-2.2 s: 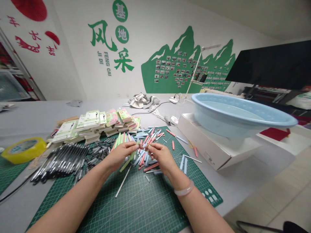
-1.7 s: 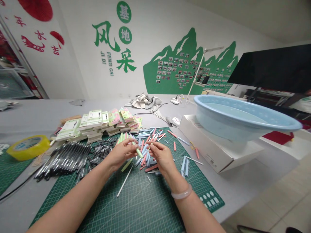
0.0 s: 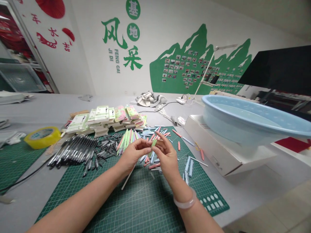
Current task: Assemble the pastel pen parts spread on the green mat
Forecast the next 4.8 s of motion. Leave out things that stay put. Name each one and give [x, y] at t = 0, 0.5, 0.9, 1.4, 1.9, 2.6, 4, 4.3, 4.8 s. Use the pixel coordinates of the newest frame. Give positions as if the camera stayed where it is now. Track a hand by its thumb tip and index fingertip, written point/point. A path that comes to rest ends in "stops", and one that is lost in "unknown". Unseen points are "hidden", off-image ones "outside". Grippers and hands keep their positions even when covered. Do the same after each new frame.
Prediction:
green pen barrel half: [154, 145] [156, 145] [155, 148] [151, 148] [154, 148] [152, 149] [153, 155] stops
green pen barrel half: [132, 161] [132, 161] [132, 161] [132, 161] [132, 161] [143, 121] [154, 131] [152, 132] [151, 130]
white pen refill: [128, 178] [128, 177] [133, 165] [148, 135] [153, 136] [151, 136] hidden hidden hidden
left hand: [152, 149]/[151, 145] [134, 170]/[132, 170] [140, 155]/[138, 157] [148, 132]/[148, 134] [138, 153]/[135, 153] [142, 121]/[143, 121] [155, 139]/[153, 133] [155, 141]/[154, 135] [155, 140]/[154, 136]
right hand: [155, 146]/[157, 135] [157, 145]/[158, 139] [154, 147]/[155, 141] [151, 150]/[149, 146] [154, 147]/[151, 141] [152, 148]/[150, 143] [155, 148]/[155, 143] [155, 147]/[155, 145] [155, 147]/[155, 145]

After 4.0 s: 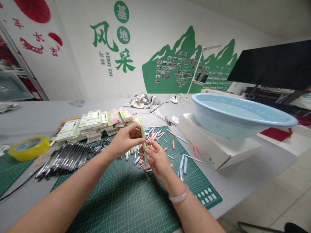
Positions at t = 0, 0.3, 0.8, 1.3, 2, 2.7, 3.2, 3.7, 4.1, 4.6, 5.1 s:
green pen barrel half: [145, 156] [146, 156] [146, 154] [147, 153] [147, 153] [144, 158] [141, 158] [134, 164] [134, 164] [148, 148] [145, 142]
green pen barrel half: [143, 133] [142, 134] [141, 132] [140, 130] [142, 134] [139, 136] [138, 135] [122, 135] [114, 134] [137, 147] [138, 147]
white pen refill: hidden hidden hidden hidden hidden hidden hidden [124, 152] [121, 152] [129, 172] [133, 166]
left hand: [146, 140]/[144, 134] [146, 142]/[145, 136] [146, 141]/[145, 137] [144, 131]/[141, 135] [146, 137]/[146, 141] [143, 140]/[144, 143] [143, 136]/[142, 138] [128, 136]/[129, 138] [121, 133]/[123, 135] [143, 149]/[140, 154] [145, 152]/[139, 158]
right hand: [147, 149]/[147, 144] [147, 148]/[147, 146] [147, 148]/[147, 146] [146, 149]/[148, 147] [146, 148]/[143, 148] [144, 151]/[141, 150] [142, 152]/[139, 148] [131, 169]/[131, 163] [136, 160]/[137, 150] [151, 143]/[154, 136] [155, 141]/[162, 128]

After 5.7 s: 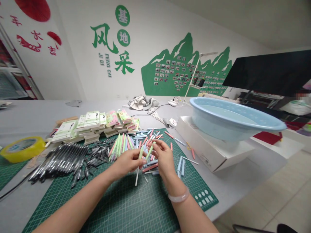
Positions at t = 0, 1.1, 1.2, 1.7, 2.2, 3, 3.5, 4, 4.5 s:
green pen barrel half: [150, 152] [151, 147] [149, 148] [145, 146] [145, 147] [156, 147] [154, 148] [151, 147] [148, 149]
green pen barrel half: [141, 153] [138, 148] [140, 148] [131, 148] [134, 150] [129, 141] [131, 134] [134, 124] [145, 133]
white pen refill: [138, 175] hidden hidden [141, 163] [144, 167] [140, 158] [139, 146] [144, 138] hidden
left hand: [146, 162]/[146, 162] [146, 153]/[147, 147] [147, 152]/[148, 146] [139, 149]/[139, 149] [141, 152]/[141, 152] [137, 143]/[139, 145] [138, 135]/[143, 138] [143, 130]/[143, 127] [150, 140]/[151, 138]
right hand: [154, 144]/[153, 141] [154, 145]/[155, 145] [153, 146]/[153, 146] [151, 144]/[149, 140] [149, 147]/[147, 140] [159, 141]/[159, 137] [158, 142]/[158, 138] [150, 149]/[151, 142] [147, 151]/[152, 144]

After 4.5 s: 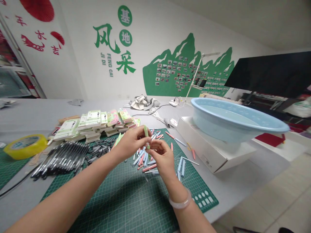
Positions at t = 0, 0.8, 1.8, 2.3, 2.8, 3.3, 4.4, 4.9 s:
green pen barrel half: [149, 148] [149, 156] [146, 162] [150, 160] [146, 157] [148, 157] [149, 154] [147, 161]
green pen barrel half: [146, 133] [150, 138] [147, 141] [146, 140] [144, 139] [145, 141] [144, 145] [142, 146]
left hand: [151, 140]/[152, 138] [156, 141]/[153, 145] [148, 142]/[151, 136] [152, 141]/[150, 140] [147, 142]/[149, 138] [147, 142]/[149, 139] [144, 137]/[148, 137] [143, 136]/[147, 141]
right hand: [148, 151]/[153, 144] [149, 152]/[156, 147] [148, 151]/[147, 144] [145, 153]/[149, 149] [146, 148]/[142, 151] [145, 151]/[144, 151] [147, 150]/[146, 154] [147, 149]/[141, 155]

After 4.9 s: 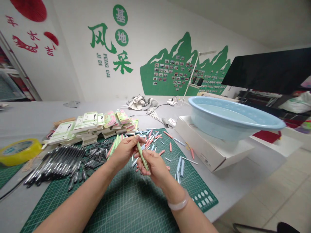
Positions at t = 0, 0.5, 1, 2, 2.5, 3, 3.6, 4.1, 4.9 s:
green pen barrel half: [144, 162] [145, 158] [143, 160] [129, 157] [122, 149] hidden hidden hidden hidden
green pen barrel half: [139, 148] [139, 147] [137, 149] [123, 149] [120, 137] hidden hidden hidden hidden
left hand: [139, 137]/[144, 142] [139, 139]/[142, 143] [137, 140]/[139, 145] [120, 142]/[122, 143] [123, 139]/[124, 139] [121, 139]/[116, 139] [137, 159]/[136, 159] [147, 154]/[146, 158] [141, 143]/[139, 146]
right hand: [144, 151]/[139, 157] [144, 151]/[139, 157] [143, 153]/[140, 162] [133, 164]/[128, 157] [125, 174]/[124, 157] [156, 144]/[155, 141] [166, 144]/[163, 143] [149, 150]/[148, 149] [146, 156]/[141, 155]

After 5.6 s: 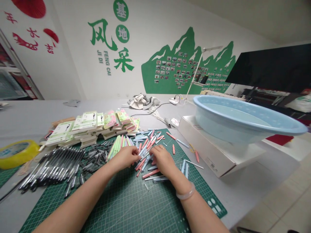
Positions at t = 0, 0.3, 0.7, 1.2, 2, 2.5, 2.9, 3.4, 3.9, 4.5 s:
blue pen barrel half: hidden [148, 152] [150, 153] [153, 152] [172, 148] [171, 147] [172, 147] [165, 146] stops
left hand: [141, 157]/[139, 157] [141, 154]/[139, 155] [121, 163]/[122, 165] [99, 177]/[101, 179] [145, 162]/[146, 161] [150, 134]/[152, 135] unknown
right hand: [154, 157]/[150, 157] [148, 154]/[146, 148] [151, 152]/[149, 151] [154, 149]/[153, 150] [170, 146]/[168, 144] [168, 147]/[167, 144] [168, 146]/[167, 144] [160, 146]/[158, 145] [159, 146]/[161, 149] [160, 146]/[160, 147]

